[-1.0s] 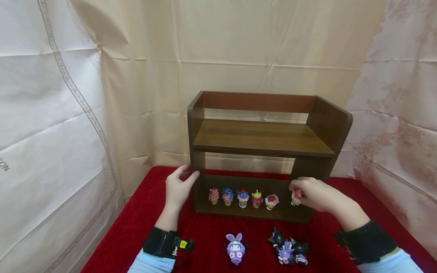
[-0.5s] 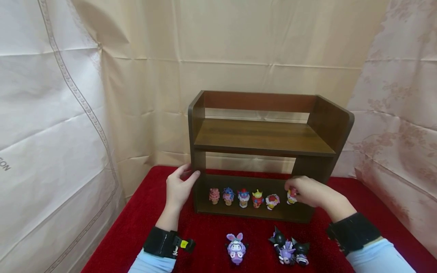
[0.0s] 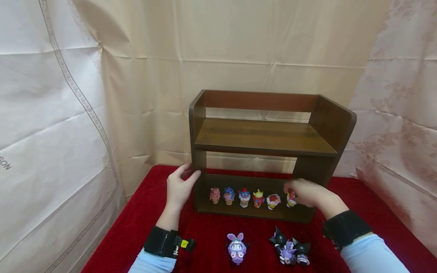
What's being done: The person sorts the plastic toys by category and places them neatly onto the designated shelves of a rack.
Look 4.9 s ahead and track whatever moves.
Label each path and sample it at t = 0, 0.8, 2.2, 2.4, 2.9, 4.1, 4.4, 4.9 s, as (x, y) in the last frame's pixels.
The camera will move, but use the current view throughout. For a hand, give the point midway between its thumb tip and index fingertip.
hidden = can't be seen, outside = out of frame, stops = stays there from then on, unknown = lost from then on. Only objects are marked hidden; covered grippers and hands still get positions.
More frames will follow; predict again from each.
right hand: (290, 197) (287, 200) (287, 199) (285, 196) (284, 192) (295, 203) (299, 211) (300, 223)

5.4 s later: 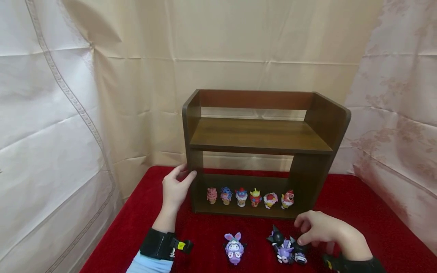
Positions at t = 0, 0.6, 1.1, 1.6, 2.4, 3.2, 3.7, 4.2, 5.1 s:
black-eared Kuromi figurine with striped bow: (300, 253) (300, 253) (300, 253) (300, 249) (297, 213) (298, 198) (299, 194) (292, 184) (271, 138)
right hand: (298, 234) (293, 241) (292, 243) (294, 240) (292, 210) (297, 196) (300, 191) (293, 183) (273, 138)

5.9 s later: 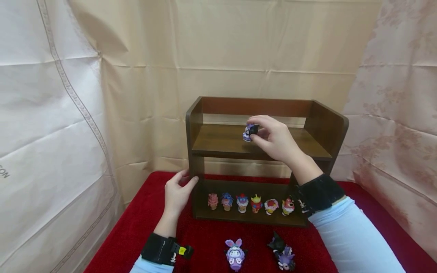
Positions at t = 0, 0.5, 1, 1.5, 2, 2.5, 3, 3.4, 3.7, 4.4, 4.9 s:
black-eared Kuromi figurine with striped bow: (251, 132) (236, 132) (227, 135) (225, 135) (225, 133) (225, 133) (218, 133) stops
right hand: (250, 130) (236, 130) (227, 133) (225, 133) (224, 132) (223, 133) (218, 132) (214, 132) (214, 133) (224, 123) (234, 131)

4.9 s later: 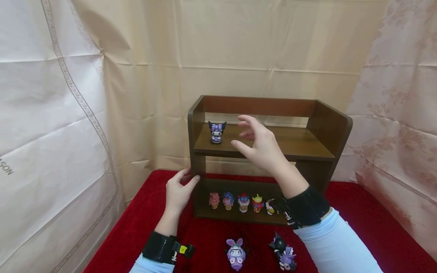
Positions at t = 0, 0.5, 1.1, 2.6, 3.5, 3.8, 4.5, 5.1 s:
right hand: (236, 130) (256, 148) (270, 171) (278, 227) (279, 239) stops

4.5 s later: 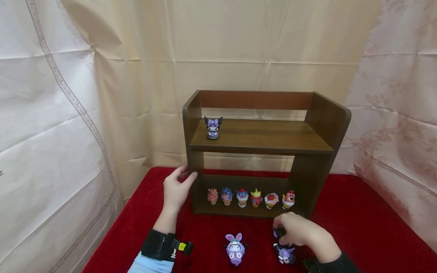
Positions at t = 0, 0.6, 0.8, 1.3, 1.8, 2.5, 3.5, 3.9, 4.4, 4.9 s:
black-eared Kuromi figurine in purple dress: (280, 234) (280, 232) (280, 231) (281, 230) (281, 225) (280, 211) (280, 200) (280, 198) (281, 192) (273, 175)
right hand: (278, 237) (278, 236) (278, 236) (280, 234) (278, 228) (276, 212) (279, 201) (279, 200) (279, 194) (273, 176)

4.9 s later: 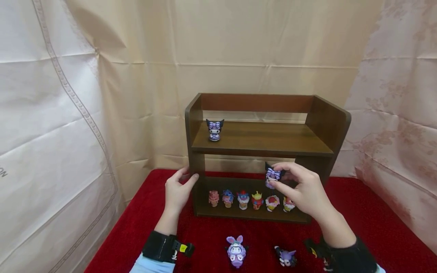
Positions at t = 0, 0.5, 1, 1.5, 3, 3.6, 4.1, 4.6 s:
black-eared Kuromi figurine in purple dress: (274, 177) (269, 156) (259, 138) (253, 132) (242, 130) (239, 130) stops
right hand: (273, 177) (269, 158) (260, 139) (253, 130) (243, 128) (239, 128) (238, 128) (246, 124)

